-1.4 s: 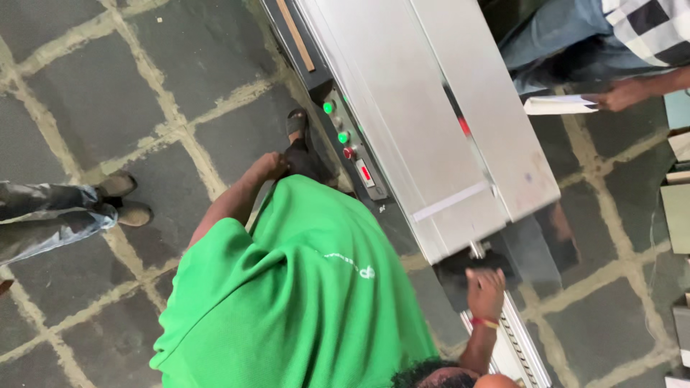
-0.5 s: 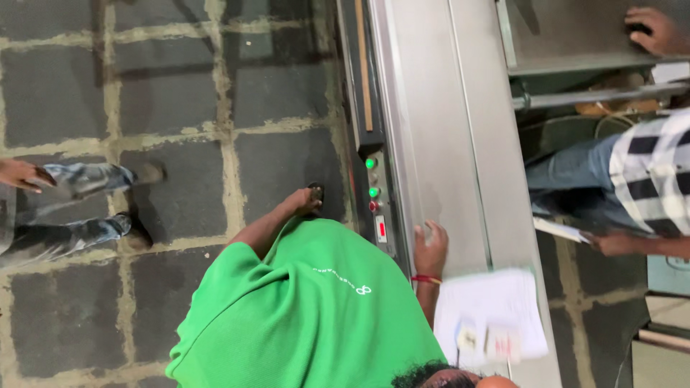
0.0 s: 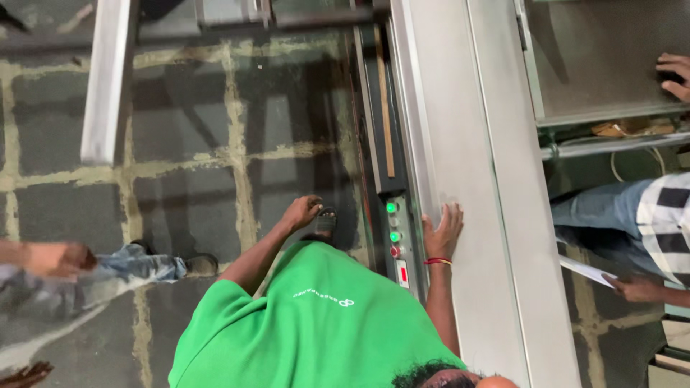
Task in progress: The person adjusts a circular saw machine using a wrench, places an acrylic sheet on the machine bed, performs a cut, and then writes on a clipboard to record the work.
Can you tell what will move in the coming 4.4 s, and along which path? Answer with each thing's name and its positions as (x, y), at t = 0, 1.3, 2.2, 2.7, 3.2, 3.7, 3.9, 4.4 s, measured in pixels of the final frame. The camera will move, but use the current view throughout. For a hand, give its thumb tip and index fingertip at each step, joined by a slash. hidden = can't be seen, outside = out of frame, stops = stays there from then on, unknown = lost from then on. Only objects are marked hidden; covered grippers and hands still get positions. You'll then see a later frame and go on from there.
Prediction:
acrylic sheet with printed beige film: hidden (438, 131) (442, 126) (432, 125) (402, 128) (408, 126) (416, 125) (408, 126)
aluminium sliding saw table: (480, 194) (506, 245) (501, 236) (504, 241) (499, 260) (498, 269) (520, 263) (547, 235)
left hand: (322, 206)/(321, 198) (374, 162)/(345, 131) (374, 105)/(374, 57) (372, 97)/(368, 56) (375, 91)/(374, 60) unknown
right hand: (424, 216)/(445, 204) (447, 154)/(486, 142) (418, 126)/(429, 120) (416, 124)/(429, 115) (415, 125)/(429, 112) (412, 124)/(431, 103) (408, 127)/(429, 97) (400, 141)/(418, 110)

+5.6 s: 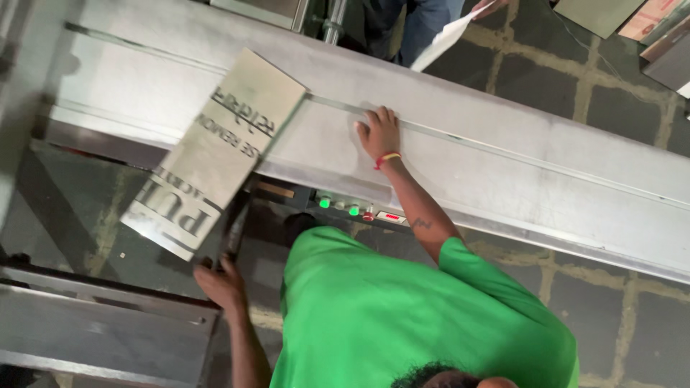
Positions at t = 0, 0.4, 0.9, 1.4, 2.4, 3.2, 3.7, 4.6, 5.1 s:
acrylic sheet with printed beige film: (216, 153) (246, 182) (256, 175) (261, 166) (310, 214) (305, 199) (315, 148) (361, 98) (361, 98)
aluminium sliding saw table: (388, 135) (382, 159) (457, 249) (469, 240) (450, 235) (455, 240) stops
left hand: (220, 253)/(207, 257) (245, 232)/(221, 214) (201, 222)/(199, 207) (199, 219)/(183, 199) (308, 270)/(299, 242) (250, 291)/(234, 283) (262, 278)/(253, 277) stops
right hand: (356, 125)/(365, 115) (387, 160)/(392, 155) (430, 219)/(434, 217) (429, 218)/(433, 216) (421, 219)/(425, 210) (302, 247)/(302, 205) (303, 200)/(306, 168) (350, 209)/(357, 186) (368, 203)/(376, 183)

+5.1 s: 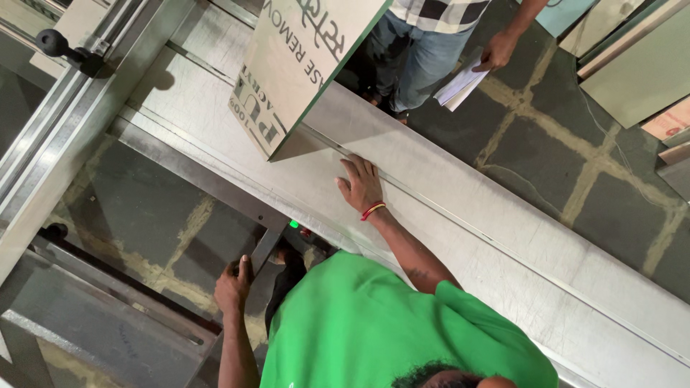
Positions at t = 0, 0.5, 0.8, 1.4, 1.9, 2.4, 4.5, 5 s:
acrylic sheet with printed beige film: (296, 65) (296, 65) (296, 65) (296, 65) (296, 65) (296, 65) (62, 9) (151, 40)
aluminium sliding saw table: (399, 194) (399, 194) (399, 194) (399, 194) (399, 194) (371, 196) (197, 49) (317, 89)
left hand: (245, 257)/(236, 262) (244, 256)/(238, 260) (245, 256)/(238, 261) (245, 254)/(247, 268) (250, 266)/(242, 250) (239, 259)/(239, 274) (50, 75)/(8, 56) (217, 208)/(220, 225)
right hand: (338, 180)/(343, 160) (338, 179)/(344, 160) (339, 179)/(345, 160) (342, 179)/(347, 160) (339, 179)/(344, 161) (275, 182)/(279, 148) (106, 51)/(101, 28) (158, 104)/(142, 64)

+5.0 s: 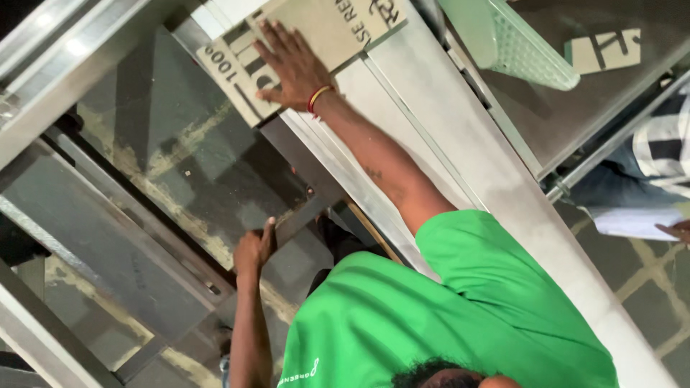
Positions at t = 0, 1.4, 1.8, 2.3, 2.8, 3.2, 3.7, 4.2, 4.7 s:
acrylic sheet with printed beige film: (302, 52) (325, 170) (332, 175) (329, 177) (332, 175) (324, 177) (321, 169) (341, 140) (383, 103)
aluminium sliding saw table: (458, 178) (382, 214) (409, 271) stops
left hand: (268, 214)/(261, 225) (166, 200)/(162, 218) (180, 208)/(190, 190) outside outside outside outside (272, 234)/(262, 208) (223, 236)/(205, 218)
right hand: (256, 95)/(255, 39) (298, 240)/(309, 189) (305, 246)/(314, 194) (297, 242)/(317, 200) (309, 244)/(324, 200) (303, 243)/(319, 199) (300, 234)/(316, 189) (309, 194)/(330, 162) (337, 208)/(358, 182)

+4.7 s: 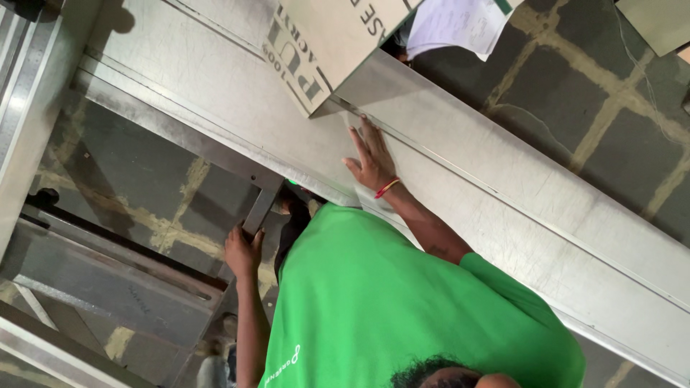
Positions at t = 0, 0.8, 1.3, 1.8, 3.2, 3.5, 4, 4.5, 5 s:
aluminium sliding saw table: (420, 162) (420, 162) (420, 162) (420, 162) (312, 187) (309, 205) (398, 261) (507, 172) (507, 172)
left hand: (262, 230)/(240, 221) (267, 231)/(249, 228) (266, 229)/(249, 232) (264, 233)/(247, 237) (232, 234)/(236, 249) (244, 240)/(244, 249) (286, 263)/(276, 266) (332, 318)/(305, 282) (471, 374)/(460, 347)
right hand: (346, 161)/(353, 128) (358, 147)/(364, 126) (357, 144)/(364, 124) (355, 146)/(360, 126) (350, 143)/(369, 125) (360, 166)/(385, 149) (421, 225)/(439, 204) (454, 354)/(475, 339) outside

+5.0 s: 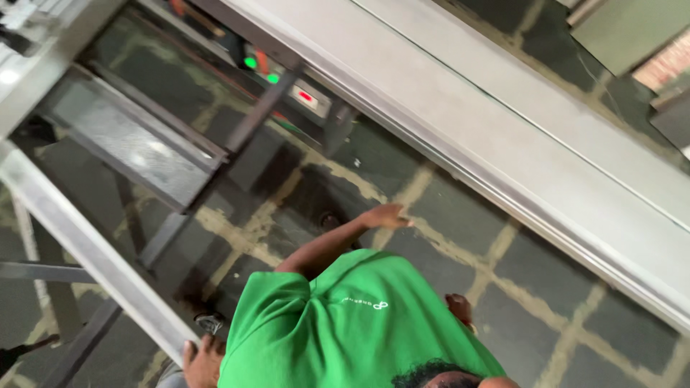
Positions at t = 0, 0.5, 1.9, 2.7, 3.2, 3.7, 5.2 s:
left hand: (418, 226)/(411, 212) (445, 283)/(429, 270) outside outside outside outside outside
right hand: (440, 294)/(440, 289) outside outside outside outside outside outside

